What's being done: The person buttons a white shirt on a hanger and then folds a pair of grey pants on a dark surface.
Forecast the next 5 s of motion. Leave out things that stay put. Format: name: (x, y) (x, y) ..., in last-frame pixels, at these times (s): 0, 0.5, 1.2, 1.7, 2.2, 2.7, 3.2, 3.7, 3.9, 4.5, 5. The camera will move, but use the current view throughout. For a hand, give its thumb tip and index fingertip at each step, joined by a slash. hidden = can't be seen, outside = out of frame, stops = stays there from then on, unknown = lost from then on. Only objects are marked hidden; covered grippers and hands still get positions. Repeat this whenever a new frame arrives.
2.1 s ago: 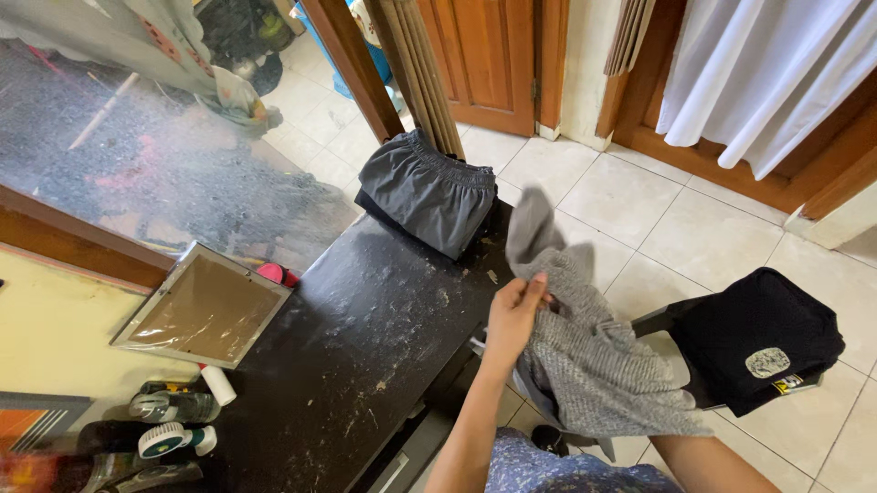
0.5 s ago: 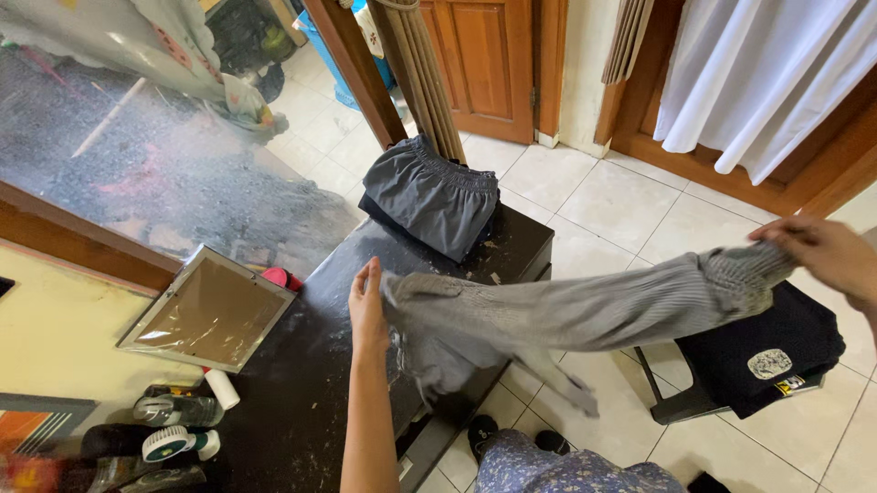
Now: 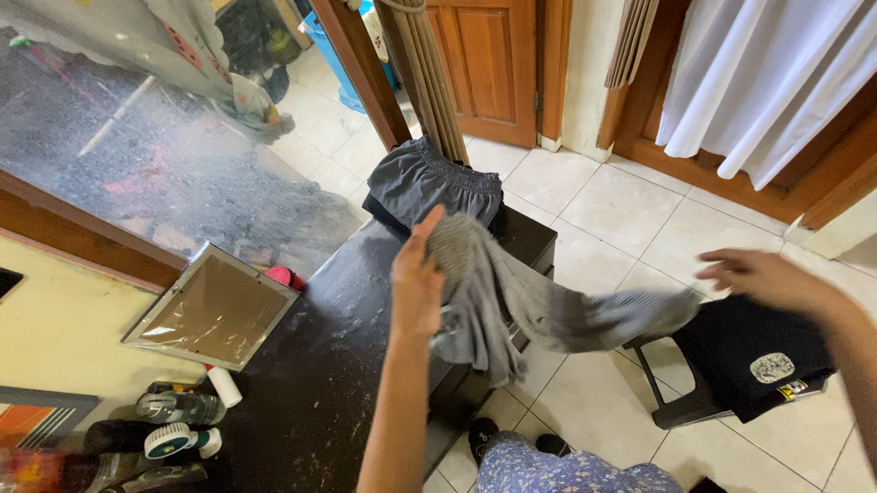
grey ribbed drawstring pants: (518, 299) (553, 220) (569, 290) (486, 322) (446, 351) (412, 334) (364, 309) (339, 338) (316, 292) (363, 293) (390, 313)
left hand: (419, 231)/(440, 209) (586, 245)/(547, 185) (453, 306)/(442, 286) (348, 309)/(336, 296) (300, 336)/(311, 313) (237, 343)/(244, 329) (258, 304)/(229, 299) (234, 372)/(213, 355) (231, 313)/(216, 302) (309, 304)/(305, 288) (387, 379)/(387, 386)
right hand: (716, 273)/(701, 253) (539, 300)/(537, 265) (681, 170)/(642, 151) (596, 270)/(559, 230) (593, 295)/(540, 276) (531, 261)/(521, 246) (477, 240)/(474, 223) (467, 270)/(457, 263) (413, 232)/(416, 215) (408, 250)/(408, 240) (464, 331)/(477, 325)

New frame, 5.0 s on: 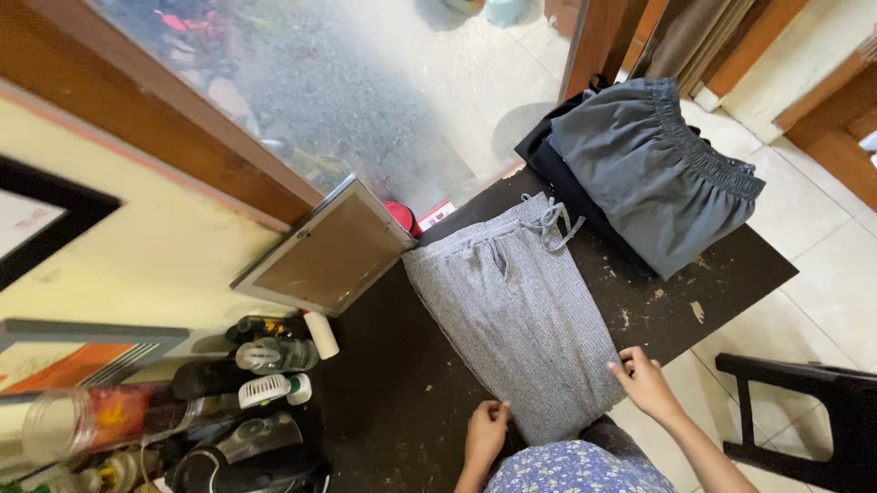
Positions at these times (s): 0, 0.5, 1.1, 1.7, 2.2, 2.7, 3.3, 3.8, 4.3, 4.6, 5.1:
grey ribbed drawstring pants: (518, 318) (537, 318) (559, 345) (584, 359) (587, 359) (620, 374) outside outside outside outside outside
left hand: (505, 401)/(498, 403) (509, 398)/(508, 403) (508, 407)/(513, 397) (502, 367)/(468, 338) (512, 358)/(487, 327) (518, 371)/(502, 343) (621, 415)/(620, 381) (666, 370)/(634, 327) (821, 457)/(798, 456) (648, 364)/(612, 312) (649, 310)/(628, 276)
right hand: (609, 363)/(622, 356) (638, 347)/(643, 357) (645, 369)/(639, 372) (662, 329)/(636, 299) (661, 341)/(660, 287) (707, 352)/(699, 298) outside outside outside outside outside

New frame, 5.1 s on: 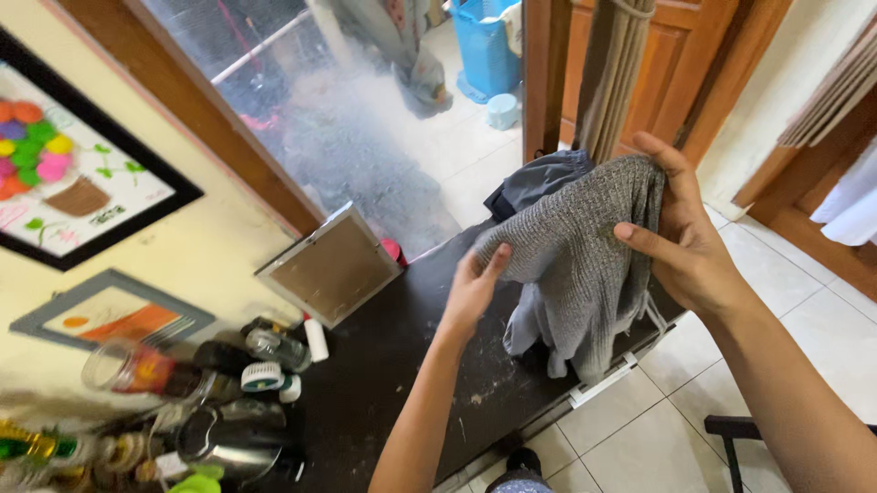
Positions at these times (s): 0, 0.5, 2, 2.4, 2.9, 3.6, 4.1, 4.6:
grey ribbed drawstring pants: (575, 260) (538, 238) (486, 335) (471, 335) (477, 342) (482, 345) (477, 346) (481, 339)
left hand: (500, 250)/(504, 243) (443, 191)/(448, 183) (524, 258)/(521, 252) (424, 325)/(427, 317) (402, 368)/(404, 343) (373, 364)/(375, 368) (377, 375)/(373, 373) (393, 395)/(388, 405)
right hand: (615, 234)/(640, 137) (604, 186)/(624, 134) (581, 316)/(591, 324) (573, 336)/(578, 314) (566, 358)/(561, 328) (589, 344)/(580, 334) (541, 300)/(531, 288) (516, 298)/(504, 281)

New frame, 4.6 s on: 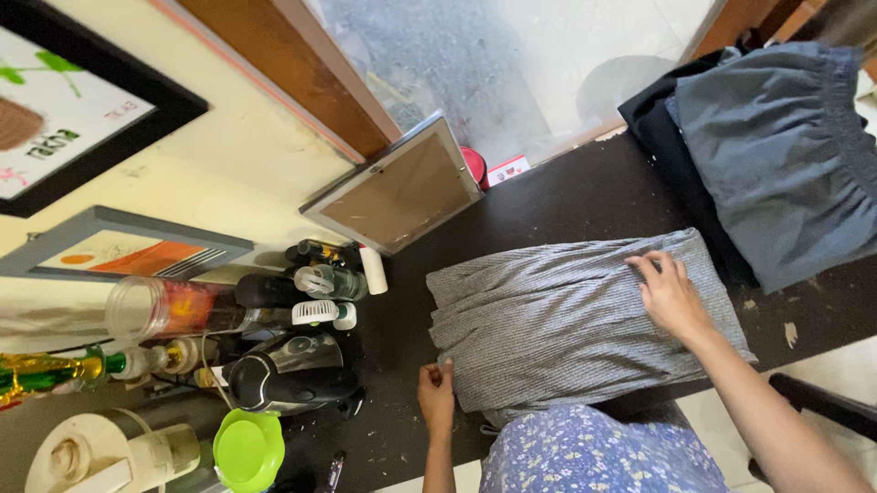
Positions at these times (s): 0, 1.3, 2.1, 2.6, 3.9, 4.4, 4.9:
grey ribbed drawstring pants: (575, 326) (604, 341) (595, 334) (582, 329) (586, 328) (599, 344) (590, 344)
left hand: (450, 361)/(441, 366) (444, 340)/(443, 331) (450, 354)/(447, 349) (426, 329)/(424, 326) (455, 367)/(433, 357) (534, 379)/(534, 367) (487, 372)/(487, 362)
right hand: (640, 288)/(629, 260) (805, 322)/(766, 303) (781, 294)/(735, 285) (544, 364)/(530, 348) (561, 363)/(554, 328) (571, 407)/(535, 367) (602, 394)/(595, 373)

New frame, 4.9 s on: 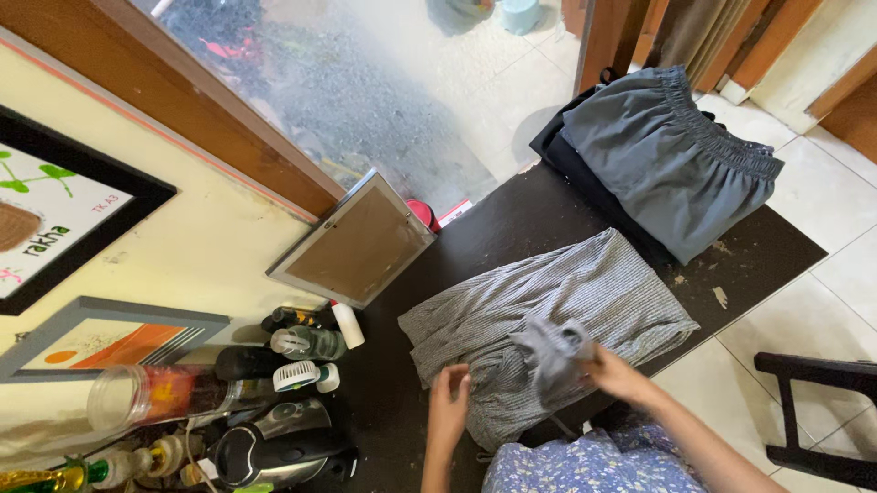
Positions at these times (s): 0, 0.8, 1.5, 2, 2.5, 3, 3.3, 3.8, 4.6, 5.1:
grey ribbed drawstring pants: (548, 326) (584, 300) (568, 308) (567, 314) stops
left hand: (467, 377)/(466, 369) (420, 374)/(411, 372) (406, 376)/(405, 362) (401, 392)/(393, 383) (439, 404)/(429, 409) (433, 418)/(430, 419) (431, 401)/(425, 403) (400, 359)/(400, 362) (446, 393)/(436, 400) (448, 413)/(446, 415)
right hand: (571, 367)/(561, 351) (822, 149)/(837, 130) (621, 314)/(618, 292) (649, 311)/(650, 313) (629, 322)/(625, 326) (648, 309)/(651, 312) (628, 310)/(637, 295) (624, 311)/(617, 306) (619, 324)/(608, 321) (629, 321)/(621, 315)

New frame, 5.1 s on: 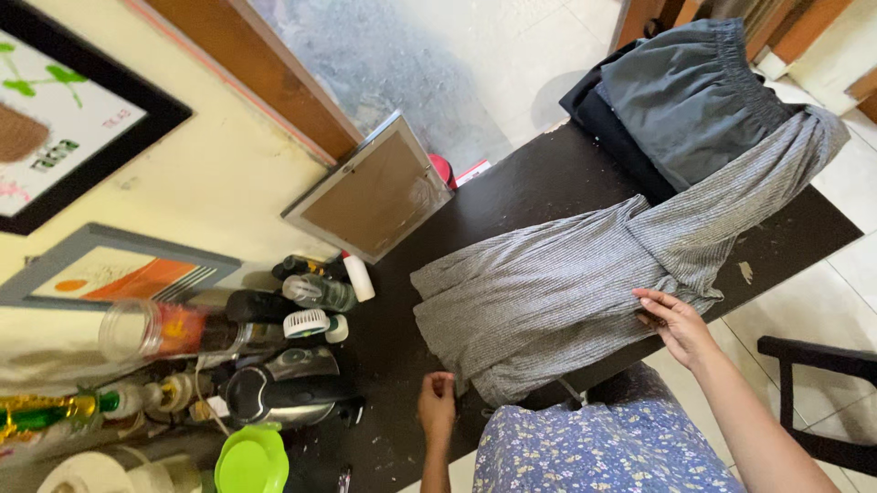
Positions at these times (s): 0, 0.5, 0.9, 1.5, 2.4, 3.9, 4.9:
grey ribbed drawstring pants: (589, 288) (587, 280) (576, 269) (575, 279) (587, 285) (562, 294) (556, 305)
left hand: (451, 375)/(448, 377) (469, 370)/(453, 373) (449, 373)/(437, 367) (425, 373)/(423, 373) (454, 316)/(453, 312) (440, 317)/(475, 315) (443, 345)/(419, 335)
right hand: (647, 301)/(638, 294) (635, 294)/(627, 290) (633, 288)/(626, 283) (650, 286)/(642, 281) (788, 190)/(825, 188) (566, 375)/(551, 370) (643, 332)/(633, 315)

